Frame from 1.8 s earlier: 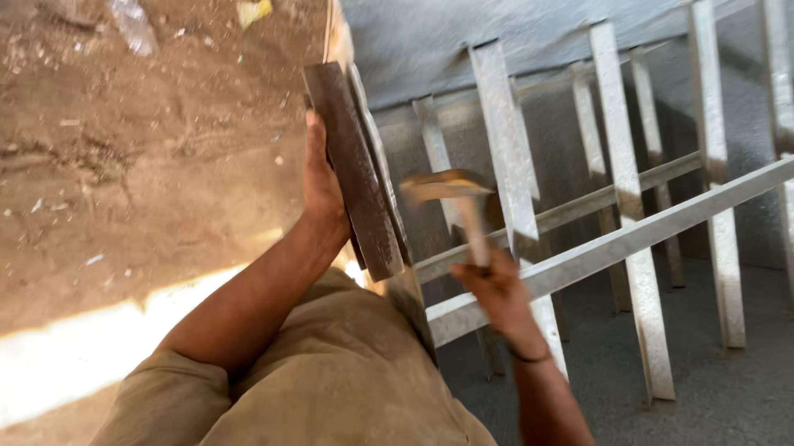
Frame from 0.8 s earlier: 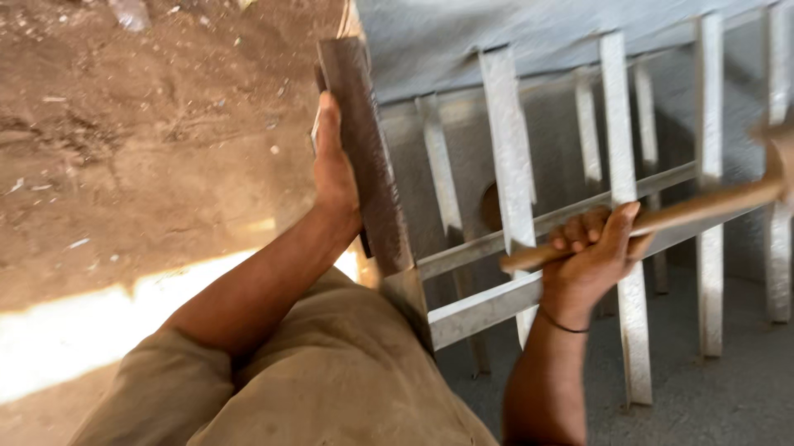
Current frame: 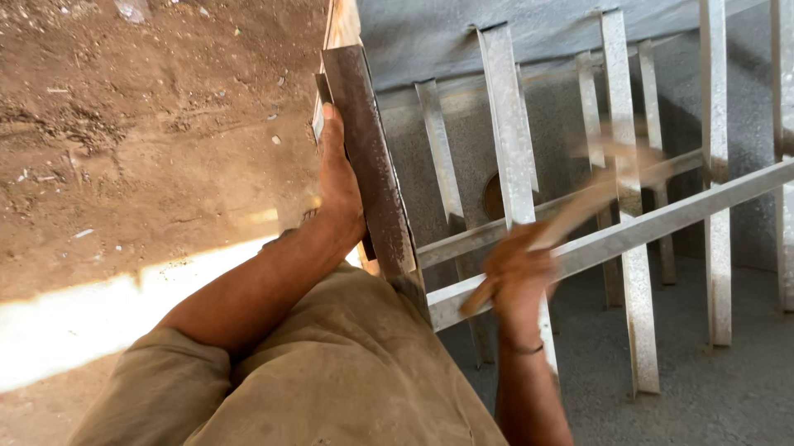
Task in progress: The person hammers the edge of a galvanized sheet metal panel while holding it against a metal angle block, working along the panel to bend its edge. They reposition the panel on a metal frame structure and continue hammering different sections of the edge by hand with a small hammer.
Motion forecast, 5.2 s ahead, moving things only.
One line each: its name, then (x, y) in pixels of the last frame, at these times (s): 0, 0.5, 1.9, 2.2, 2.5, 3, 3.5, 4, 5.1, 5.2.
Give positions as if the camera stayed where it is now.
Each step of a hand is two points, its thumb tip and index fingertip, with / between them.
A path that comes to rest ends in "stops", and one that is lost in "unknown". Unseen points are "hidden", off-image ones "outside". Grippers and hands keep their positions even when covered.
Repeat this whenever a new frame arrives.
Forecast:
small hammer with wooden handle: (579, 208) (454, 253) (636, 307) (648, 321) (497, 323) (625, 356) (506, 360) (469, 312) (655, 199) (451, 193)
dark rusty steel channel block: (368, 161) (362, 180) (381, 242) (383, 252) (373, 254) (373, 266) (365, 267) (366, 264) (366, 124) (343, 121)
left hand: (322, 118)/(341, 115) (318, 136)/(362, 139) (341, 205)/(373, 196) (343, 213)/(365, 208) (333, 219)/(368, 215) (332, 227)/(361, 220) (326, 228)/(364, 223) (331, 222)/(373, 230) (309, 66)/(336, 75) (287, 59)/(357, 61)
right hand: (528, 234)/(531, 242) (475, 284)/(480, 284) (544, 318)/(541, 318) (532, 339)/(533, 344) (488, 354)/(493, 362) (531, 376)/(532, 384) (497, 399)/(496, 401) (472, 352)/(478, 358) (532, 228)/(513, 245) (450, 234)/(457, 242)

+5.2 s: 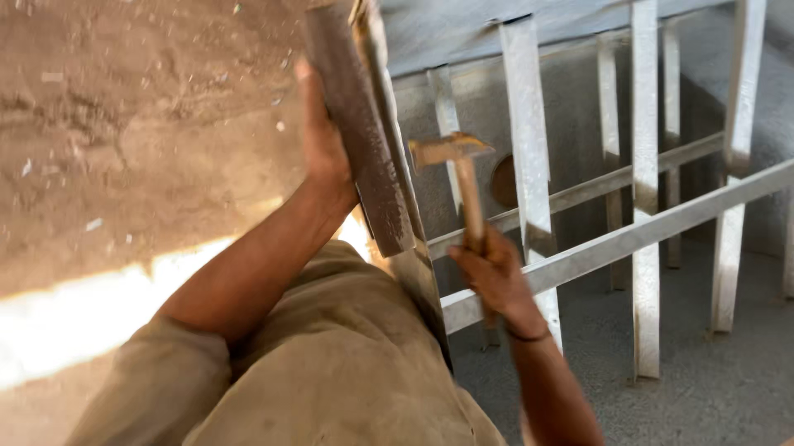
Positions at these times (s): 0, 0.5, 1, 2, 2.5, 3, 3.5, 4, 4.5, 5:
small hammer with wooden handle: (469, 201) (554, 176) (694, 168) (452, 206) (507, 229) (641, 249) (613, 279) (458, 288) (510, 296) (641, 347)
dark rusty steel channel block: (360, 130) (366, 118) (362, 94) (356, 129) (368, 158) (372, 178) (369, 195) (361, 209) (361, 220) (359, 230)
left hand: (304, 72)/(372, 63) (312, 65)/(356, 66) (309, 29)/(321, 16) (305, 87)/(359, 104) (312, 116)/(359, 108) (325, 142)/(370, 137) (322, 160)/(368, 154) (318, 176)/(359, 177) (318, 188)/(361, 182) (312, 199)/(350, 187)
right hand: (467, 243)/(474, 249) (516, 214)/(521, 237) (656, 192)/(603, 202) (474, 246)/(480, 253) (498, 268)/(495, 273) (550, 282)/(545, 292) (539, 304)/(541, 295) (491, 323)/(491, 329) (494, 336)/(494, 337) (567, 358)/(555, 352)

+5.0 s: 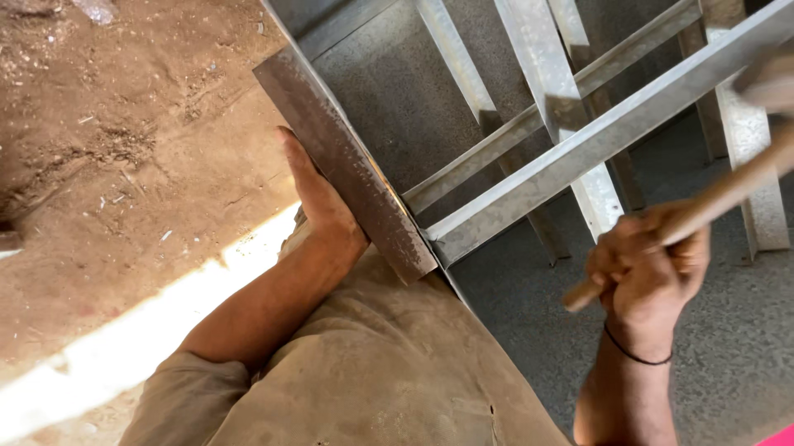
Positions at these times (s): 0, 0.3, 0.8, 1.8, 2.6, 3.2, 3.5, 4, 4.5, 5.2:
small hammer with wooden handle: (717, 198) (483, 220) (426, 122) (369, 108) (357, 96) (343, 87) (327, 79) (316, 82) (315, 86) (309, 84)
dark rusty steel channel block: (346, 165) (332, 158) (200, 169) (189, 178) (182, 152) (190, 146) (208, 139) (232, 127) (215, 105) (201, 71)
left hand: (278, 143)/(327, 122) (283, 124)/(329, 110) (189, 135)/(218, 132) (205, 165)/(208, 170) (191, 161)/(190, 163) (204, 160)/(201, 162) (223, 153)/(223, 157) (246, 131)/(250, 134) (226, 114)/(227, 118) (227, 82)/(224, 85)
right hand: (613, 240)/(598, 237) (478, 277)/(497, 283) (435, 204)/(444, 163) (350, 124)/(382, 134) (339, 115)/(363, 135) (325, 106)/(351, 139) (308, 112)/(336, 117) (276, 111)/(314, 127) (274, 118)/(311, 130) (278, 116)/(304, 128)

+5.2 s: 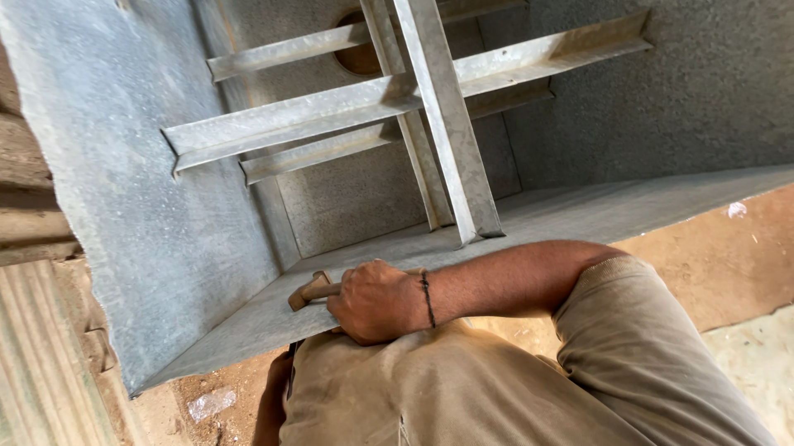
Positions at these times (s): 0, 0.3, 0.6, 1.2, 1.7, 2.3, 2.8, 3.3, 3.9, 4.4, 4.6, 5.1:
dark rusty steel channel block: (294, 354) (294, 361) (298, 358) (306, 362) (309, 361) (312, 360) (314, 360) (327, 354) (351, 342) (368, 343) (368, 345) (363, 357)
left hand: (307, 338)/(309, 341) (306, 342)/(308, 343) (311, 346)/(313, 345) (316, 352)/(317, 350) (317, 351)/(316, 350) (320, 352)/(318, 352) (322, 350)/(323, 350) (332, 339)/(335, 339) (354, 324)/(354, 326) (364, 327)/(367, 325) (367, 330)/(370, 331) (354, 334)/(366, 330)
right hand: (344, 325)/(359, 306) (344, 328)/(357, 311) (342, 336)/(363, 312) (344, 334)/(365, 307) (348, 331)/(370, 301) (354, 327)/(372, 296) (356, 326)/(375, 294) (356, 320)/(377, 292) (361, 317)/(371, 292) (355, 312)/(365, 286) (354, 311)/(366, 287) (354, 335)/(369, 286)

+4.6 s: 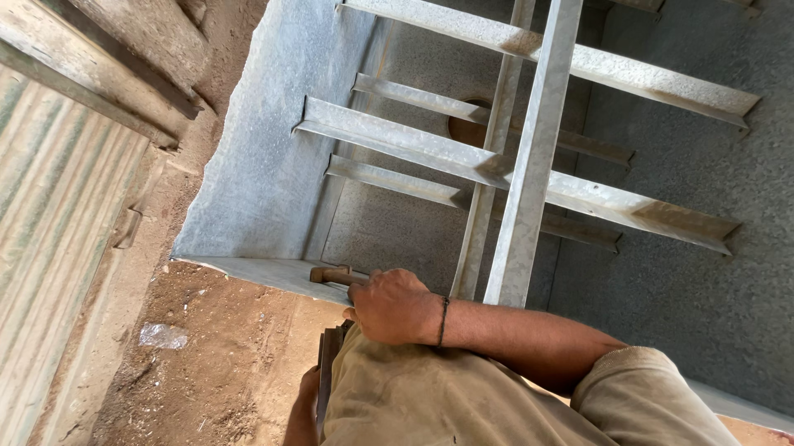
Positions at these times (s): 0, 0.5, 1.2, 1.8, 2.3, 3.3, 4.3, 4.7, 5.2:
small hammer with wooden handle: (346, 278) (347, 279) (374, 203) (389, 160) (386, 200) (327, 207) (389, 124) (394, 129) (391, 175)
dark rusty steel channel block: (328, 365) (316, 373) (275, 308) (292, 258) (275, 277) (284, 306) (306, 312) (292, 304) (282, 296)
left hand: (336, 351)/(337, 354) (323, 346)/(334, 350) (222, 309)/(261, 272) (227, 272)/(256, 231) (226, 285)/(246, 257) (231, 325)/(242, 287) (254, 323)/(268, 290) (246, 320)/(262, 285) (260, 285)/(284, 252)
right hand: (347, 317)/(368, 304) (335, 335)/(372, 304) (406, 238)/(396, 224) (411, 200)/(414, 198) (386, 230)/(403, 233) (339, 218)/(349, 225) (382, 172)/(394, 194) (391, 193)/(402, 202) (389, 230)/(394, 230)

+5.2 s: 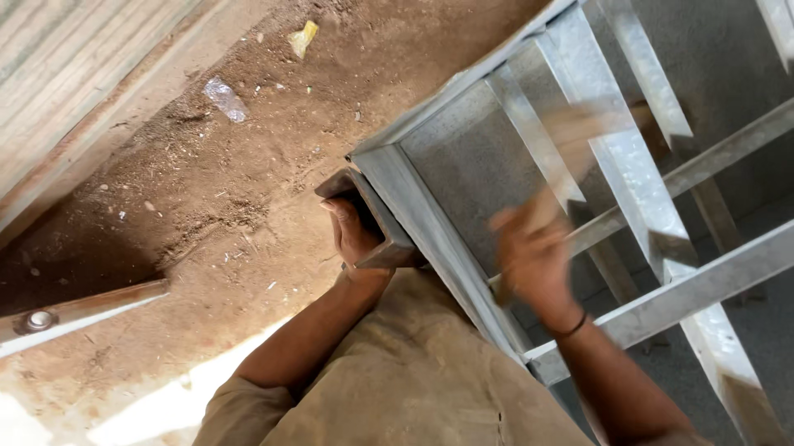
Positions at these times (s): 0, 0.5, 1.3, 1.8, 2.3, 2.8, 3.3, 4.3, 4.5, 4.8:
small hammer with wooden handle: (558, 183) (473, 176) (550, 143) (497, 182) (505, 217) (637, 201) (487, 249) (543, 209) (618, 230) (669, 252)
dark rusty steel channel block: (372, 219) (372, 222) (364, 216) (367, 221) (364, 228) (373, 231) (391, 229) (401, 209) (371, 214) (355, 239)
left hand: (362, 199)/(400, 173) (333, 206)/(362, 181) (316, 200)/(346, 164) (353, 203)/(396, 172) (362, 208)/(406, 184) (349, 210)/(388, 189) (359, 217)/(384, 196) (362, 176)/(384, 163) (331, 181)/(352, 171) (330, 200)/(351, 197)
right hand: (507, 232)/(509, 232) (485, 209)/(494, 217) (491, 202)/(498, 213) (485, 230)/(491, 223) (501, 255)/(515, 257) (534, 262)/(545, 266) (509, 282)/(525, 285) (537, 262)/(558, 268) (590, 276)/(606, 279) (619, 296)/(630, 292)

